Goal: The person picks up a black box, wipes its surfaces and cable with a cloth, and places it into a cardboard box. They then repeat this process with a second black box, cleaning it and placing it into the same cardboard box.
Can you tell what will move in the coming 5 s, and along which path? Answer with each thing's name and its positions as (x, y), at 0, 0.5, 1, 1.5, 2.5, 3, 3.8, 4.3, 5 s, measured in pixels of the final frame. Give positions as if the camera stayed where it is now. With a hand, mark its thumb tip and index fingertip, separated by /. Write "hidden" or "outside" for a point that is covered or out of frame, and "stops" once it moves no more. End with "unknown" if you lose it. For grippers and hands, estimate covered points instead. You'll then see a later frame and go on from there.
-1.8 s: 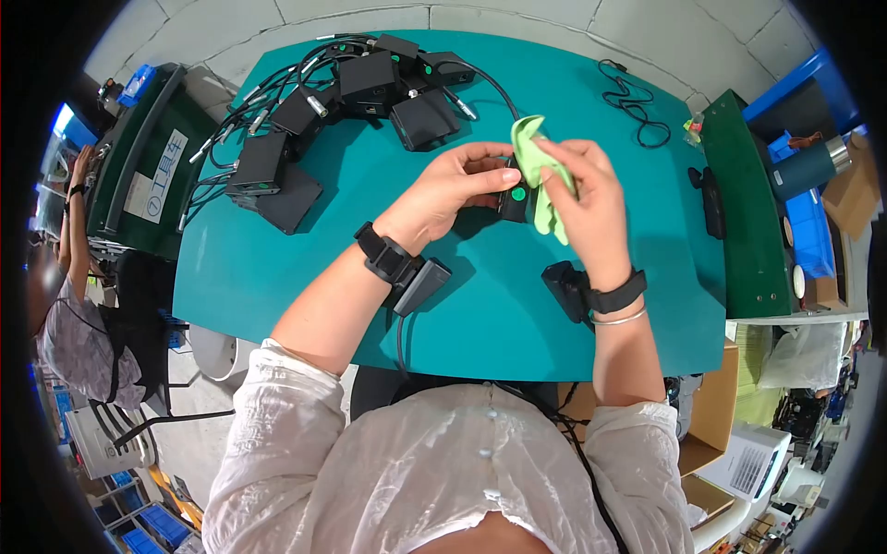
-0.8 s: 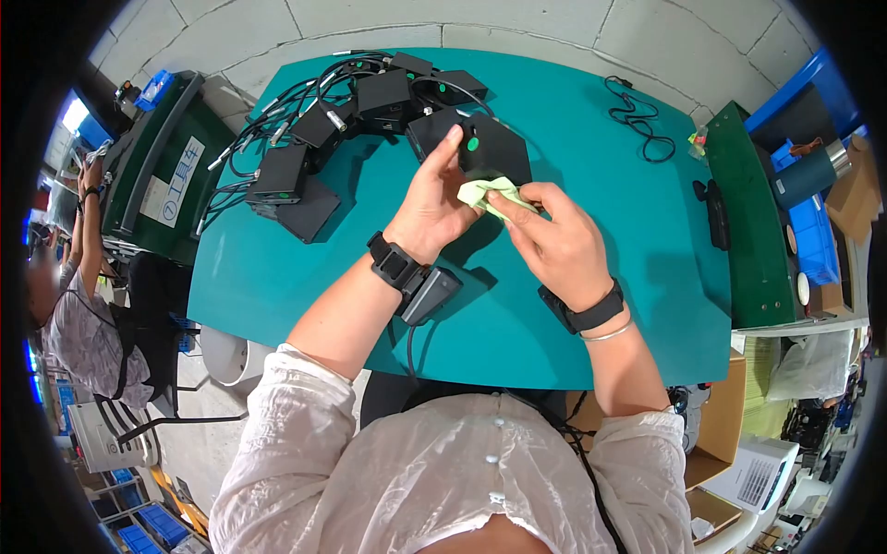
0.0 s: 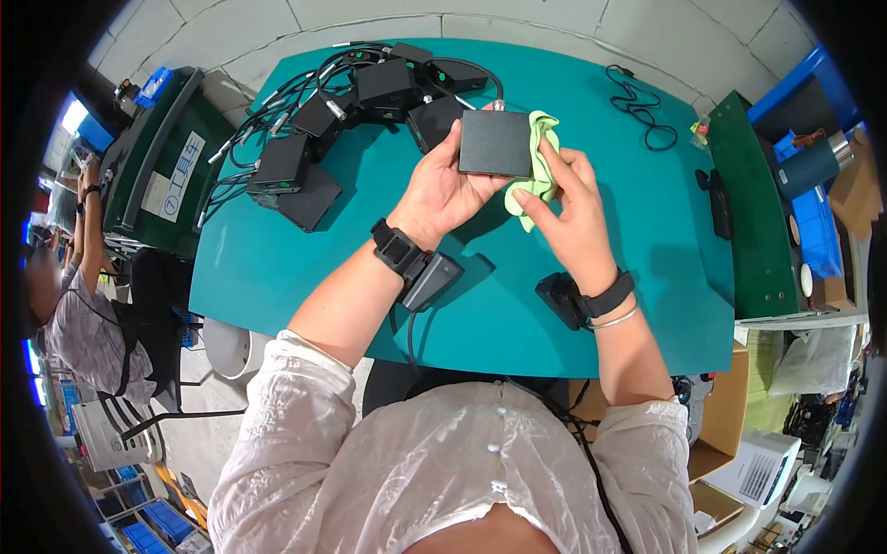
black box with cable: (495, 144) (513, 170) (508, 175) (509, 170) (502, 141) (498, 141) (507, 169) (516, 170) (509, 153)
light green cloth: (538, 166) (560, 173) (533, 157) (561, 155) (529, 173) (547, 165) (548, 166) (568, 148) (556, 121)
left hand: (456, 121)/(500, 114) (520, 173)/(524, 138) (527, 193)/(528, 169) (517, 168)/(515, 137) (471, 123)/(500, 115) (477, 128)/(501, 112) (519, 174)/(523, 146) (506, 155)/(517, 138) (480, 128)/(503, 122)
right hand: (519, 191)/(537, 143) (547, 174)/(553, 141) (535, 183)/(533, 156) (562, 168)/(559, 143) (532, 196)/(530, 187) (551, 175)/(541, 152) (550, 181)/(556, 159) (571, 168)/(571, 142) (528, 186)/(549, 129)

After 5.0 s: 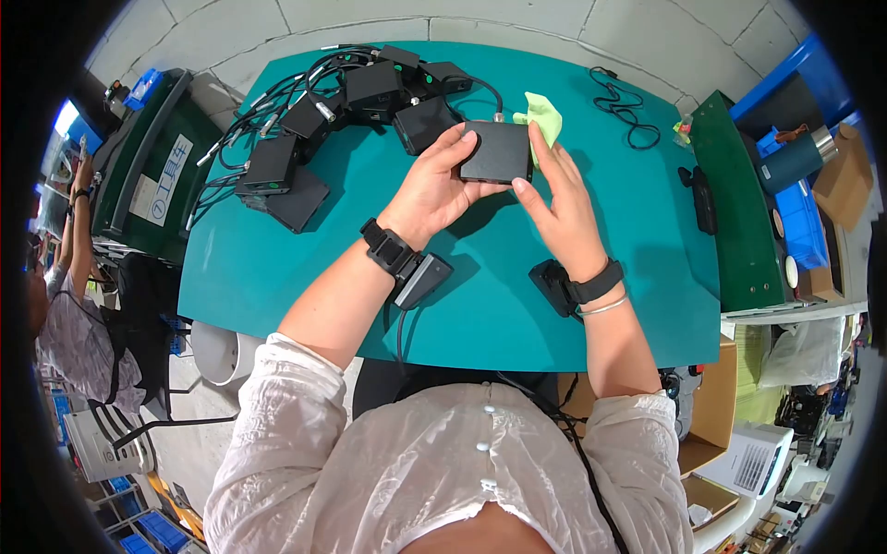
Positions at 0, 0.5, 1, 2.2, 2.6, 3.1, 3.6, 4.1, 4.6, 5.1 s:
black box with cable: (496, 152) (508, 162) (505, 170) (476, 127) (498, 138) (512, 175) (492, 174) (501, 172) (486, 188) (407, 126)
light green cloth: (542, 120) (564, 128) (521, 120) (521, 155) (471, 174) (555, 164) (518, 145) (575, 170) (608, 181) (608, 181)
left hand: (468, 129)/(490, 123) (462, 122)/(507, 129) (456, 121)/(521, 136) (451, 120)/(483, 112) (465, 139)/(486, 136) (510, 177)/(517, 152) (513, 185)/(513, 159) (505, 169)/(507, 143) (504, 171)/(516, 150) (405, 107)/(424, 108)
right hand: (515, 184)/(535, 128) (548, 169)/(558, 127) (502, 192)/(512, 130) (532, 187)/(521, 167) (507, 206)/(487, 182) (561, 164)/(552, 146) (538, 175)/(529, 153) (591, 158)/(577, 152) (655, 148)/(641, 146) (688, 155)/(672, 149)

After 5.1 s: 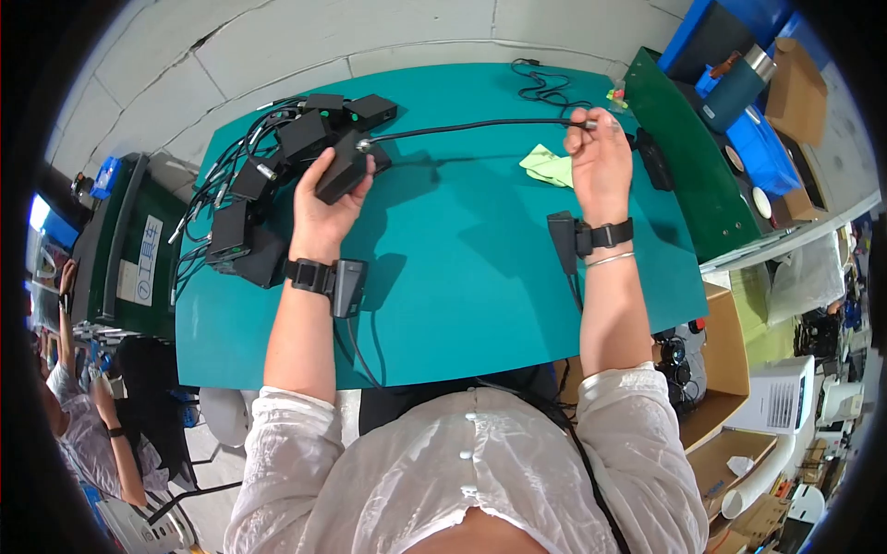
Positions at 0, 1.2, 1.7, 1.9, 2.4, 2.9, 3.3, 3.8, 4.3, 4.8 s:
black box with cable: (344, 166) (426, 165) (371, 133) (286, 134) (313, 147) stops
black box with cable: hidden hidden hidden hidden hidden hidden hidden (608, 430) (608, 424) (685, 410)
left hand: (329, 152)/(349, 148) (401, 193)/(398, 157) (356, 154)/(352, 148) (277, 147)/(276, 148) (310, 155)/(308, 160) (357, 160)/(359, 178) (385, 181)/(382, 199) (380, 182)/(379, 199) (375, 177)/(377, 191) (388, 181)/(391, 195)
right hand: (609, 118)/(592, 117) (596, 136)/(588, 132) (593, 137)/(583, 128) (576, 132)/(563, 122) (571, 133)/(558, 126) (617, 135)/(607, 125) (739, 332)/(731, 331) (633, 419)/(632, 420) (616, 418)/(614, 421) (701, 392)/(693, 403)

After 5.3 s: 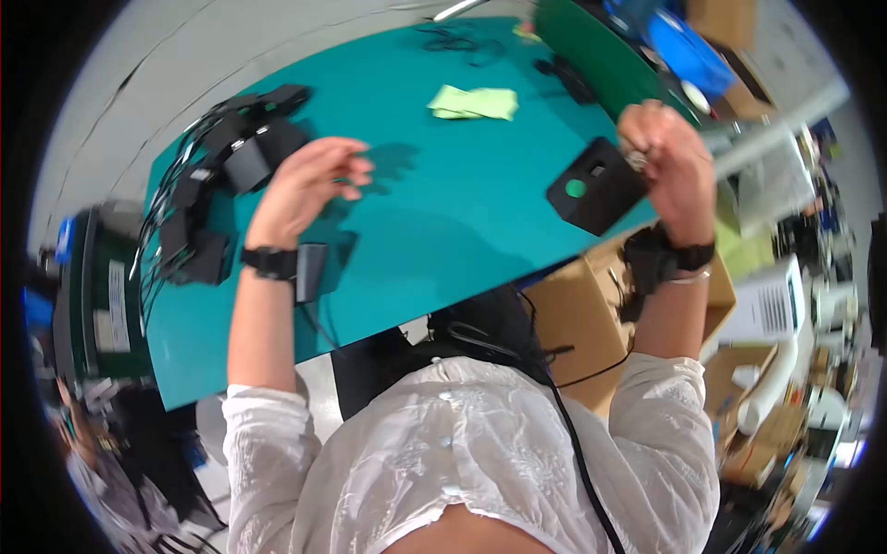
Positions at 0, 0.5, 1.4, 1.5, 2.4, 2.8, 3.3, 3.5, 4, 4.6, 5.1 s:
black box with cable: (596, 187) (347, 155) (334, 152) (331, 152) (311, 142) (303, 138) (283, 149) (291, 137) (321, 134) (329, 135) (336, 135)
light green cloth: (474, 104) (474, 104) (474, 104) (466, 105) (319, 128) (388, 101) (313, 134) (402, 104) (361, 118) (334, 135) (392, 112)
left hand: (337, 147)/(359, 148) (326, 143)/(347, 145) (315, 135)/(347, 133) (314, 135)/(347, 134) (309, 141)/(335, 132) (275, 136)/(328, 123) (272, 153)/(314, 122) (273, 141)/(311, 114) (289, 137)/(310, 111) (300, 142)/(312, 120) (313, 136)/(327, 112)
right hand: (672, 121)/(657, 144) (360, 83)/(369, 104) (430, 93)/(435, 81) (460, 106)/(464, 93) (341, 164)/(330, 149) (388, 103)/(390, 92) (340, 145)/(334, 145) (406, 75)/(401, 72) (345, 153)/(345, 89) (324, 172)/(289, 151) (376, 95)/(365, 89)

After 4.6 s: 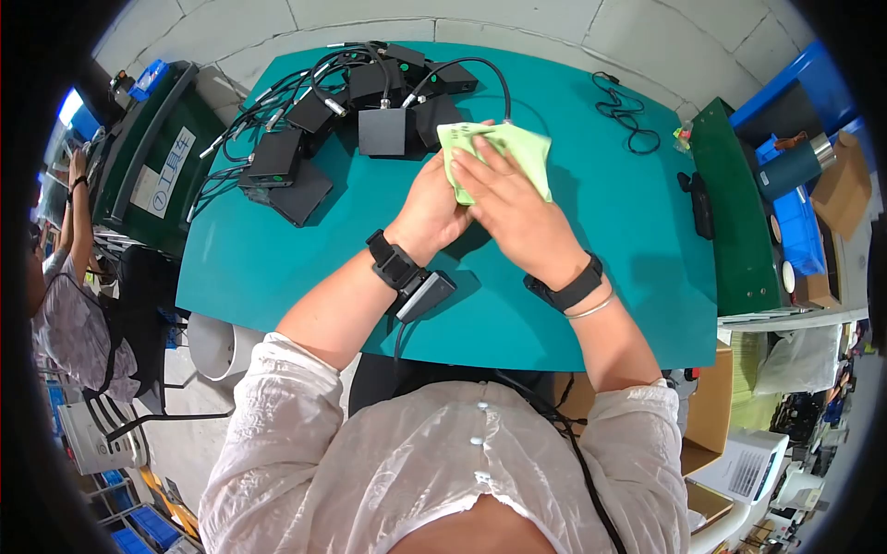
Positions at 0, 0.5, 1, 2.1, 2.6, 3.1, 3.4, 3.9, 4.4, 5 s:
black box with cable: (505, 162) (515, 168) (497, 177) (487, 159) (474, 151) (483, 156) (482, 157) (492, 161) (503, 161) (515, 158)
light green cloth: (499, 157) (555, 162) (519, 152) (577, 186) stops
left hand: (468, 146)/(487, 129) (490, 152)/(508, 132) (489, 160)/(506, 146) (472, 145)/(480, 133) (449, 137)/(452, 134) (457, 140)/(459, 138) (457, 143)/(459, 135) (474, 153)/(478, 131) (454, 125)/(494, 137) (444, 119)/(494, 133)
right hand: (486, 196)/(466, 157) (565, 150)/(554, 133) (544, 164)/(535, 141) (638, 141)/(627, 142) (657, 143)/(648, 140) (630, 146)/(623, 142) (627, 148)/(620, 143) (652, 142)/(643, 134) (612, 139)/(606, 133) (612, 140)/(605, 134)

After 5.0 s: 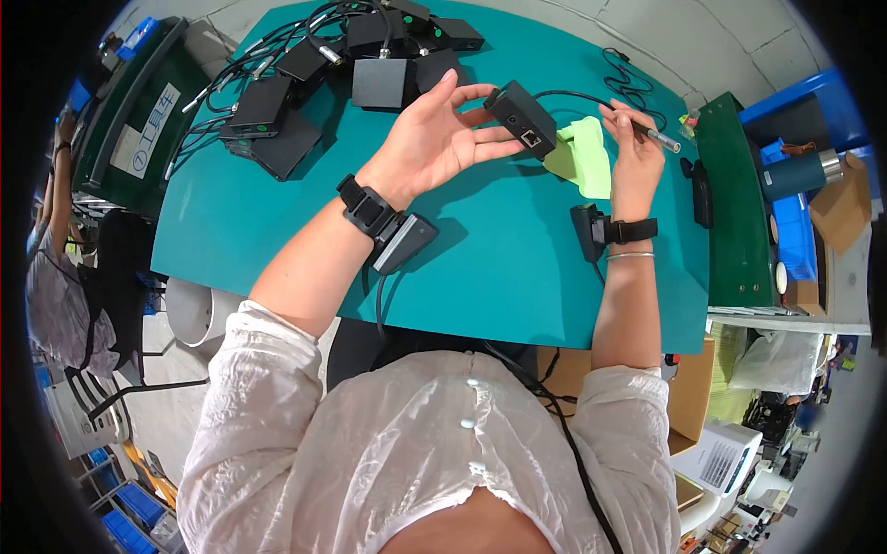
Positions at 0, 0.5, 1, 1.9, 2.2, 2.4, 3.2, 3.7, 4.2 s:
black box with cable: (523, 119) (530, 141) (520, 151) (509, 198) (471, 84) (465, 73) (469, 80) (500, 135) (498, 137)
left hand: (452, 69)/(503, 91) (513, 159)/(526, 98) (514, 164)/(531, 104) (488, 220)/(545, 154) (418, 60)/(481, 55) (412, 59)/(463, 68) (419, 63)/(467, 70) (480, 121)/(509, 71) (478, 118)/(517, 82)
right hand: (626, 114)/(618, 107) (649, 120)/(635, 111) (653, 138)/(639, 127) (655, 136)/(645, 127) (649, 132)/(636, 128) (651, 131)/(637, 129) (645, 133)/(636, 128) stops

